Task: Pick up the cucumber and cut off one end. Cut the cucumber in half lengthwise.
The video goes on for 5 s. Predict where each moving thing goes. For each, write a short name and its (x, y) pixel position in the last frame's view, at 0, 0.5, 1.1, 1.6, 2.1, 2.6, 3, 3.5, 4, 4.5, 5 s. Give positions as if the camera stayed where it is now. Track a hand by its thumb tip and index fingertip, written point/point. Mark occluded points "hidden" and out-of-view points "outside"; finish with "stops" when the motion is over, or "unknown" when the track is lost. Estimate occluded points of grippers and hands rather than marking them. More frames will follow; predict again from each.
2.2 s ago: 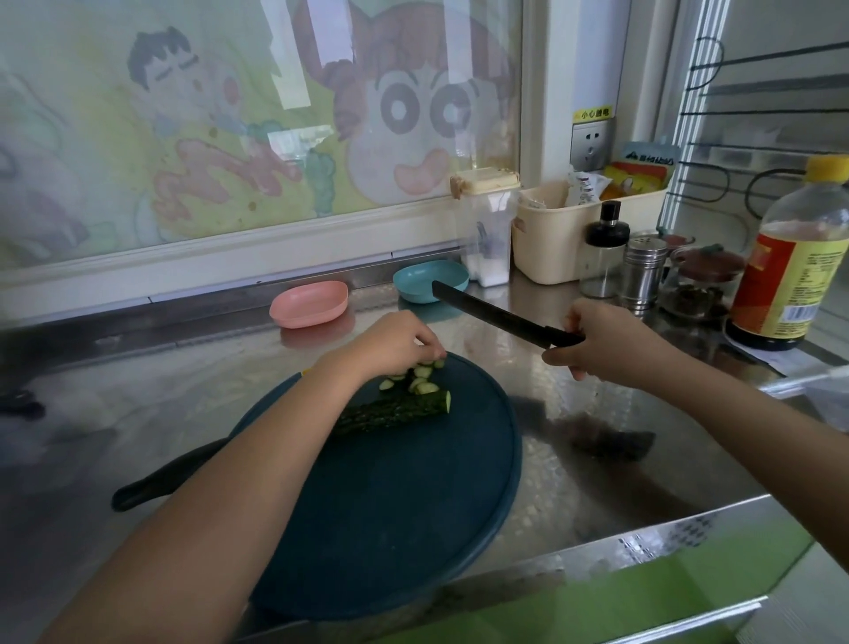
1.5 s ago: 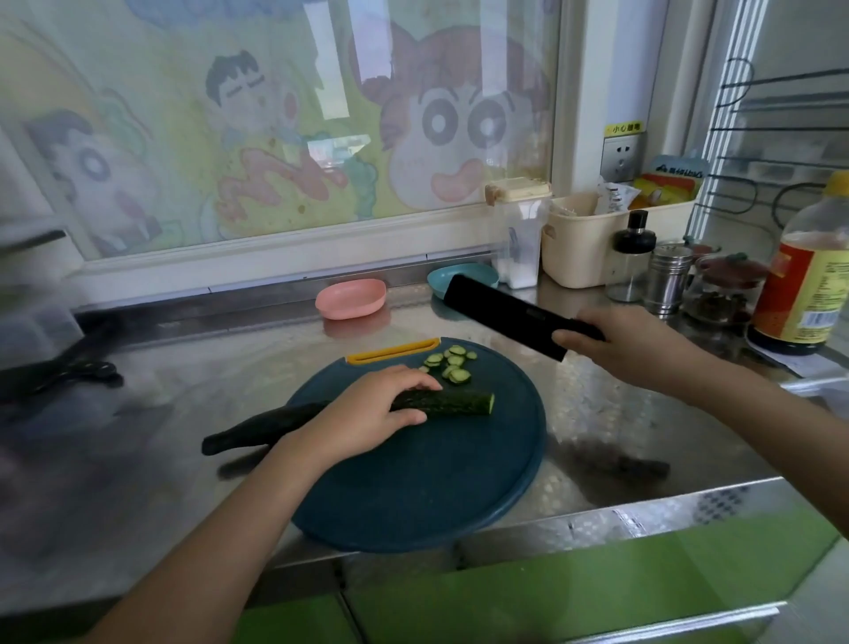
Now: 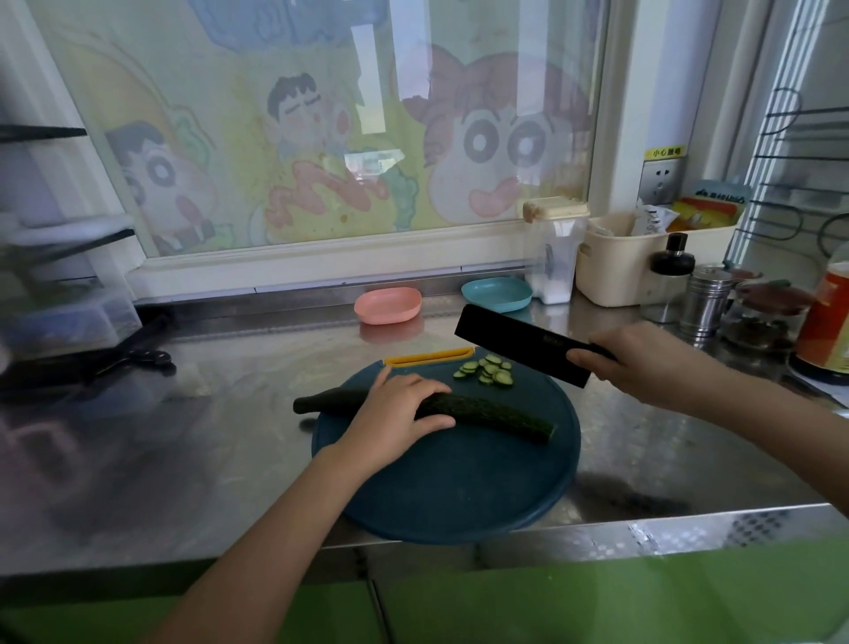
black kitchen knife: (547, 351) (552, 358) (556, 363) (460, 364) (441, 360) (431, 373) (465, 328) (515, 340) (513, 354) (520, 355) (542, 390)
long green cucumber: (424, 405) (428, 439) (359, 440) (337, 456) (336, 457) (334, 461) (421, 446) (432, 446) (432, 446) (437, 434) (434, 411)
cucumber end piece: hidden hidden hidden hidden hidden hidden (426, 367) (431, 363) (320, 359) (316, 379) (316, 379)
left hand: (455, 416)/(454, 386) (416, 414)/(431, 417) (398, 425)/(394, 368) (391, 416)/(400, 368) (406, 397)/(408, 365) (403, 397)/(398, 371) (395, 375)/(374, 370) (439, 362)/(418, 353) (317, 364)/(302, 374) (434, 436)/(434, 409) (440, 420)/(434, 399)
right hand: (567, 352)/(599, 376) (574, 360)/(610, 389) (575, 367)/(608, 402) (482, 366)/(489, 378) (457, 354)/(485, 373) (451, 364)/(473, 387) (483, 319)/(504, 348) (531, 336)/(557, 369) (526, 349)/(555, 380) (537, 362)/(573, 393) (574, 390)/(616, 407)

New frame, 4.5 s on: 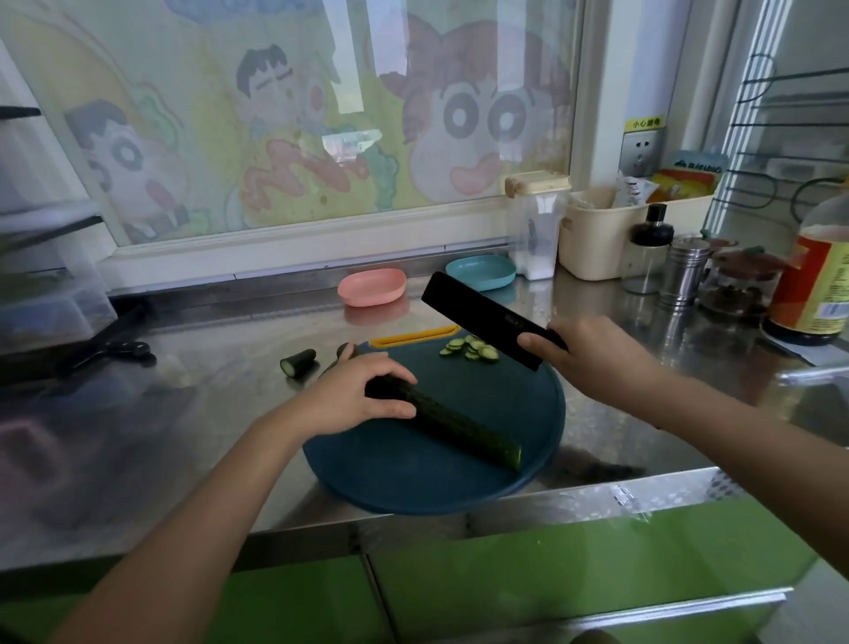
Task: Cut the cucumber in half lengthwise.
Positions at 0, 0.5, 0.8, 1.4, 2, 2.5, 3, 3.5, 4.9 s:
black kitchen knife: (504, 328) (526, 362) (520, 370) (520, 373) (520, 374) (511, 377) (506, 383) (505, 388) (440, 328)
long green cucumber: (424, 410) (421, 389) (421, 389) (422, 389) (419, 387) (417, 386) (421, 389) (425, 390) (415, 388)
left hand: (421, 411)/(420, 386) (427, 396)/(420, 377) (422, 398)/(417, 375) (435, 398)/(421, 376) (429, 395)/(420, 377) (430, 395)/(422, 371) (431, 395)/(422, 372) (425, 403)/(422, 374) (335, 390)/(334, 355)
right hand: (521, 335)/(556, 363) (557, 360)/(598, 375) (554, 369)/(591, 379) (555, 378)/(592, 388) (546, 378)/(588, 387) (538, 383)/(571, 392) (541, 392)/(564, 391) (525, 390)/(552, 383) (460, 325)/(493, 346)

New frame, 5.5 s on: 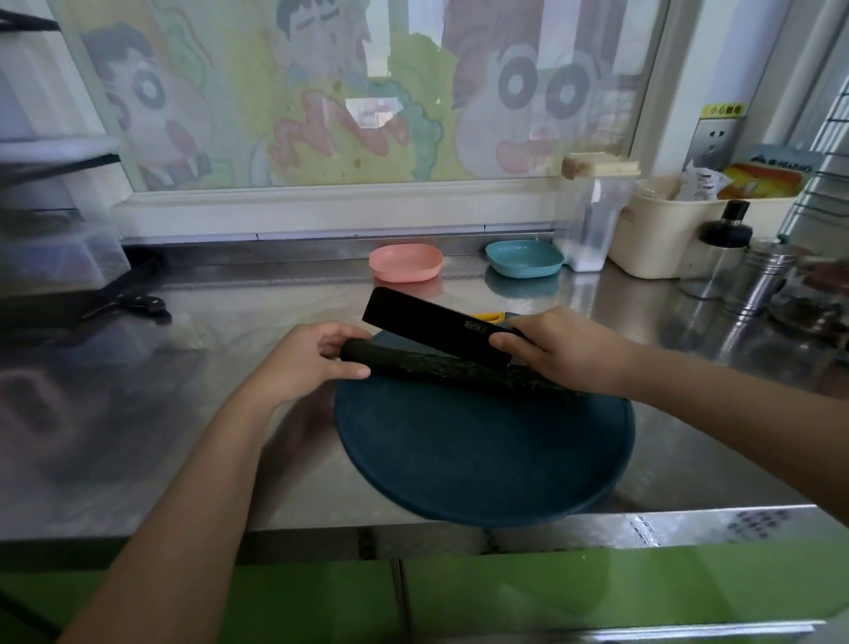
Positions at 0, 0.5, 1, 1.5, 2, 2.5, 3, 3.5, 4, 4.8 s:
black kitchen knife: (459, 335) (453, 340) (468, 336) (443, 336) (454, 340) (449, 339) (449, 339) (436, 340) (425, 340) (413, 345)
left hand: (367, 375)/(371, 337) (364, 376)/(368, 339) (366, 376)/(372, 340) (364, 380)/(369, 345) (367, 386)/(363, 353) (373, 391)/(359, 355) (367, 388)/(361, 355) (365, 390)/(358, 358) (365, 388)/(370, 350) (381, 379)/(382, 345)
right hand: (489, 334)/(514, 349) (481, 333)/(511, 348) (498, 333)/(523, 350) (472, 333)/(500, 345) (484, 339)/(516, 343) (484, 337)/(507, 338) (478, 338)/(505, 336) (463, 338)/(493, 339) (452, 338)/(482, 339) (437, 343)/(464, 339)

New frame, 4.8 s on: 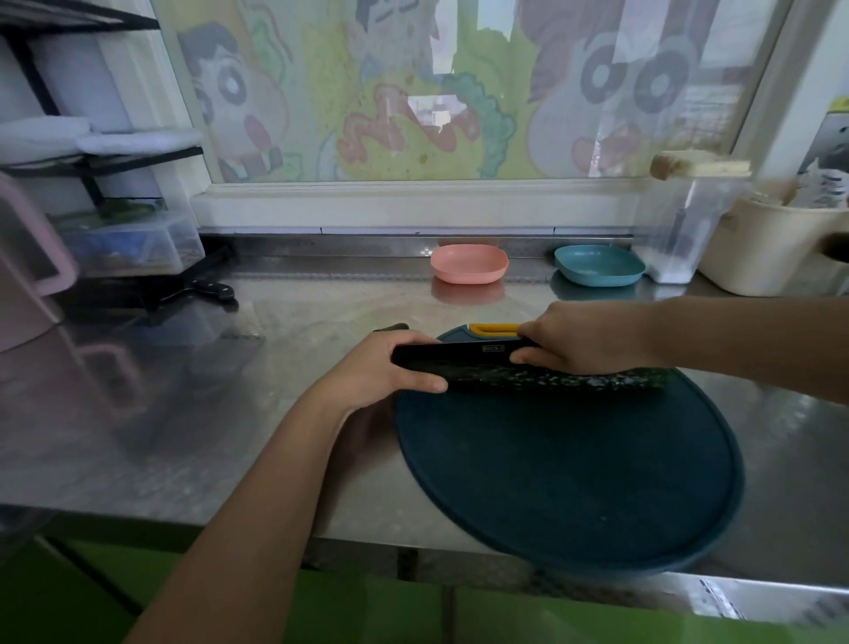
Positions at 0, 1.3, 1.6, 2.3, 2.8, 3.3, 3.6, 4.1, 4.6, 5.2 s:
black kitchen knife: (480, 353) (721, 352) (749, 360) (809, 345) (782, 353) (803, 324) (792, 342) (760, 382) (761, 346) (770, 340)
long green cucumber: (531, 378) (521, 373) (534, 388) (543, 392) (544, 389) (560, 388) (562, 388) (564, 427) (556, 407) (557, 419)
lengthwise cucumber half: hidden hidden (537, 372) (549, 367) (556, 364) (568, 363) (577, 363) (583, 364) (583, 364) (547, 370)
left hand: (445, 386)/(447, 350) (446, 393)/(455, 358) (503, 354)/(502, 353) (594, 385)/(589, 338) (605, 383)/(589, 336) (602, 394)/(568, 332) (593, 416)/(555, 372) (574, 434)/(569, 422) (584, 431)/(580, 403) (526, 383)/(549, 366)
right hand: (508, 353)/(536, 350) (757, 335)/(761, 332) (795, 343)/(806, 336) outside outside outside outside (816, 384)/outside (820, 354)/(847, 378) (830, 348)/outside

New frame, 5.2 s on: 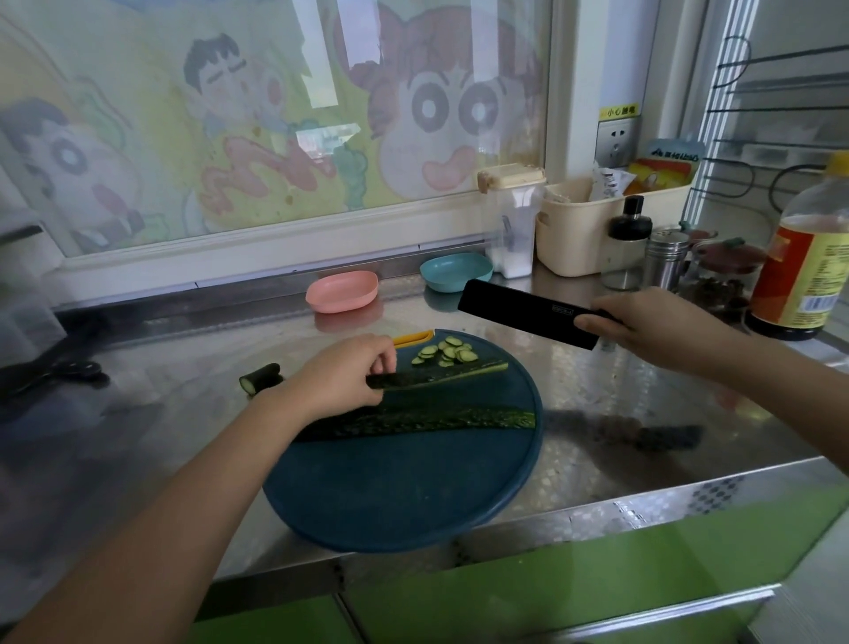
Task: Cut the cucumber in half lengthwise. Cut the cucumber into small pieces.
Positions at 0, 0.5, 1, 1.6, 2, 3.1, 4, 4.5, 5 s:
black kitchen knife: (547, 319) (544, 334) (560, 347) (579, 374) (643, 356) (587, 343) (568, 343) (567, 343) (561, 347)
long green cucumber: (409, 421) (409, 421) (404, 419) (420, 415) (445, 404) (463, 430) (460, 438) (459, 443) (459, 447)
left hand: (379, 395)/(391, 376) (393, 395)/(394, 375) (469, 427)/(482, 380) (480, 395)/(499, 365) (502, 385)/(526, 336) (528, 381)/(543, 338) (529, 363)/(541, 330) (528, 365)/(539, 333) (526, 366)/(535, 336)
right hand: (577, 318)/(607, 333) (572, 337)/(609, 355) (581, 352)/(617, 388) (610, 387)/(632, 424) (663, 374)/(688, 399) (603, 346)/(592, 320) (594, 336)/(554, 301) (591, 337)/(552, 302) (583, 343)/(550, 309)

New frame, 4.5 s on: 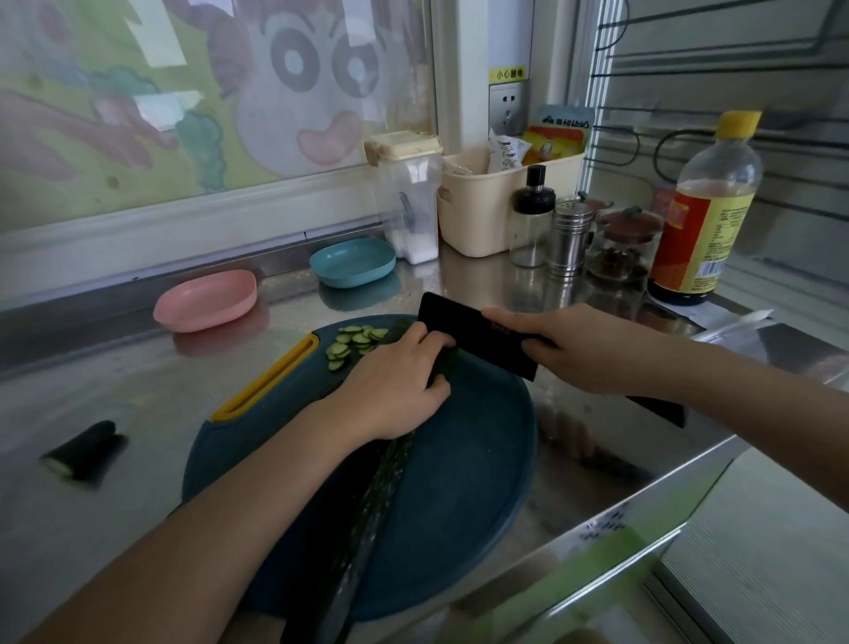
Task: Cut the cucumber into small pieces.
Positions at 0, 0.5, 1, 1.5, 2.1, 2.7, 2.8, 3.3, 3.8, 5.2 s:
black kitchen knife: (494, 341) (486, 347) (484, 338) (480, 347) (483, 340) (477, 347) stops
right hand: (519, 331)/(471, 295) (510, 339)/(469, 303) (514, 327)/(468, 295) (503, 337)/(464, 302) (511, 332)/(466, 297) (500, 341)/(462, 301) (505, 343)/(464, 303) (507, 334)/(465, 299) stops

